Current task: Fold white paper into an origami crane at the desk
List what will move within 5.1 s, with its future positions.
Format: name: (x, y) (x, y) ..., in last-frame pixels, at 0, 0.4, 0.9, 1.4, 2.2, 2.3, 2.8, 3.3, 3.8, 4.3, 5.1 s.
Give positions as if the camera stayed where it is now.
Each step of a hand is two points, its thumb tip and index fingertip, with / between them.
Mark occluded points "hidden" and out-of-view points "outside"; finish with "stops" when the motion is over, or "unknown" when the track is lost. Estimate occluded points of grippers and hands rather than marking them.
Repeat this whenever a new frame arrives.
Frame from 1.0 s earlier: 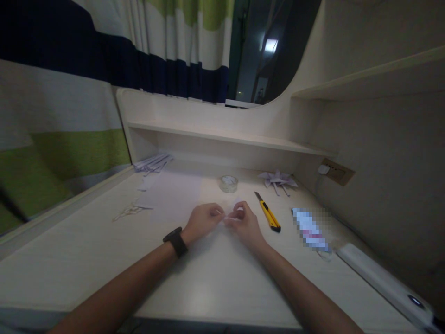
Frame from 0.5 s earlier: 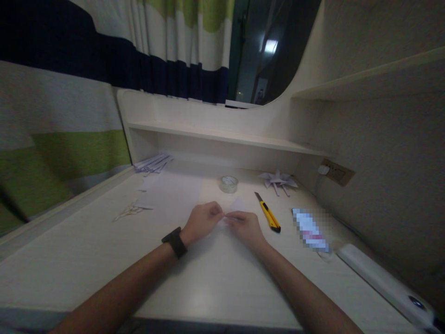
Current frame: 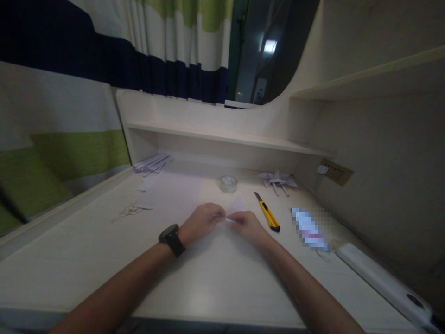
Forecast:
left hand: (224, 218)/(225, 220) (223, 220)/(226, 222) (224, 221)/(226, 222) (222, 218)/(225, 218) (222, 217)/(225, 213) (224, 217)/(228, 215) (227, 215)/(229, 217) (228, 216)/(229, 219) (226, 215)/(226, 221) (224, 218)/(224, 223) (214, 224)/(218, 229)
right hand: (227, 224)/(223, 224) (229, 225)/(225, 226) (228, 227)/(227, 221) (231, 220)/(227, 219) (232, 216)/(229, 214) (230, 217)/(227, 214) (229, 215)/(228, 214) (230, 214)/(228, 215) (230, 215)/(228, 218) (228, 216)/(227, 219) (237, 230)/(234, 234)

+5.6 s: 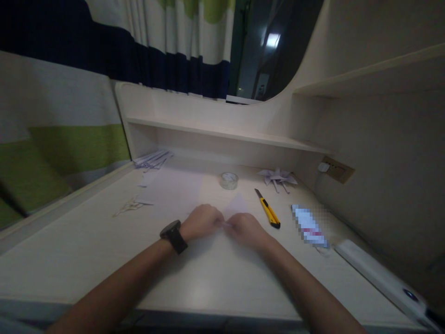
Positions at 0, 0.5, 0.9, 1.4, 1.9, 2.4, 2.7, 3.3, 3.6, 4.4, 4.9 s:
left hand: (222, 223)/(223, 225) (219, 226)/(217, 232) (212, 225)/(210, 229) (214, 233)/(216, 236) (215, 232)/(215, 237) (217, 231)/(214, 235) (217, 231)/(214, 235) (220, 229)/(223, 222) (224, 221)/(225, 223) (226, 229)/(231, 230) (226, 235)/(225, 239)
right hand: (227, 229)/(228, 233) (229, 231)/(232, 240) (238, 222)/(233, 224) (236, 232)/(238, 240) (228, 234)/(228, 239) (232, 236)/(233, 238) (226, 227)/(231, 233) (228, 222)/(232, 230) (235, 211)/(234, 218) (265, 202)/(268, 202) (268, 203)/(272, 203)

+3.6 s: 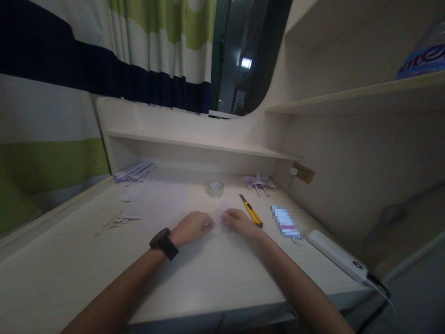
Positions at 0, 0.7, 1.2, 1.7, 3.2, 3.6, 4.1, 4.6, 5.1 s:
yellow utility knife: (251, 212) (250, 210) (253, 206) (255, 233) (259, 234) stops
left hand: (214, 226)/(214, 228) (215, 234)/(220, 234) (216, 239)/(215, 244) stops
right hand: (223, 216)/(222, 222) (249, 205)/(251, 205) (251, 205)/(255, 205) (260, 238)/(245, 228) (256, 240)/(238, 235) (257, 240)/(237, 237) (258, 242)/(237, 237) (257, 237)/(236, 236) (258, 239)/(237, 235)

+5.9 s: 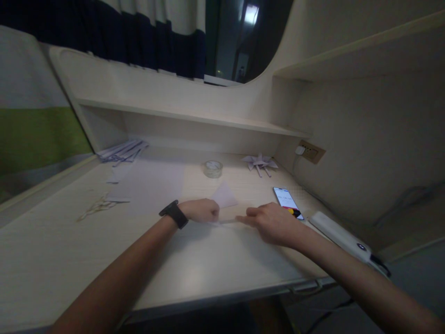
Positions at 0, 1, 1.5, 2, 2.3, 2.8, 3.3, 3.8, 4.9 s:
yellow utility knife: (261, 217) (265, 224) (265, 218) (259, 222) (255, 227) (262, 196) (255, 190) stops
left hand: (213, 219)/(212, 222) (220, 213)/(219, 216) (219, 212)/(217, 216) (219, 203)/(219, 209) (219, 204)/(220, 210) (219, 201)/(218, 205) (220, 193)/(219, 191) (207, 189)/(206, 192) (217, 204)/(212, 205)
right hand: (261, 223)/(238, 218) (264, 229)/(244, 214) (261, 223)/(245, 214) (260, 228)/(243, 211) (259, 233)/(240, 215) (265, 203)/(255, 190) (253, 186)/(252, 185) (250, 187)/(250, 186) (251, 190)/(250, 188)

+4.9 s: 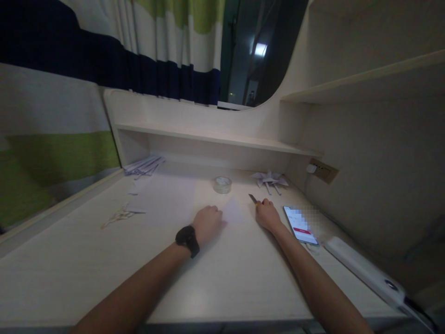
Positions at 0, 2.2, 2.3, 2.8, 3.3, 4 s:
white folded paper sheet: (232, 213) (253, 214) (251, 215) (233, 210) (228, 202) (225, 208)
narrow white paper strip: hidden (247, 208) (219, 210) stops
left hand: (224, 220)/(219, 221) (228, 208)/(232, 209) (228, 203)/(231, 202) (237, 232)/(234, 205) (227, 212)/(225, 198) (209, 204)/(207, 205)
right hand: (260, 207)/(259, 206) (253, 205)/(253, 207) (251, 204)/(250, 206) (239, 205)/(233, 204) (236, 206)/(241, 196) (242, 209)/(240, 207)

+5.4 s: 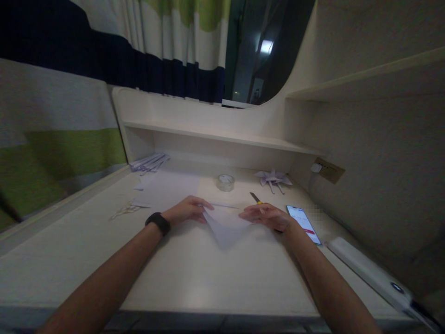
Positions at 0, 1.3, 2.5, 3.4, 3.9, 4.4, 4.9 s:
white folded paper sheet: (227, 224) (241, 212) (241, 211) (243, 219) stops
left hand: (208, 211)/(213, 209) (228, 212)/(229, 208) stops
right hand: (260, 214)/(247, 211) (239, 208)/(241, 200) (235, 211)/(240, 200) (253, 195)/(252, 199) (261, 189)/(260, 193) stops

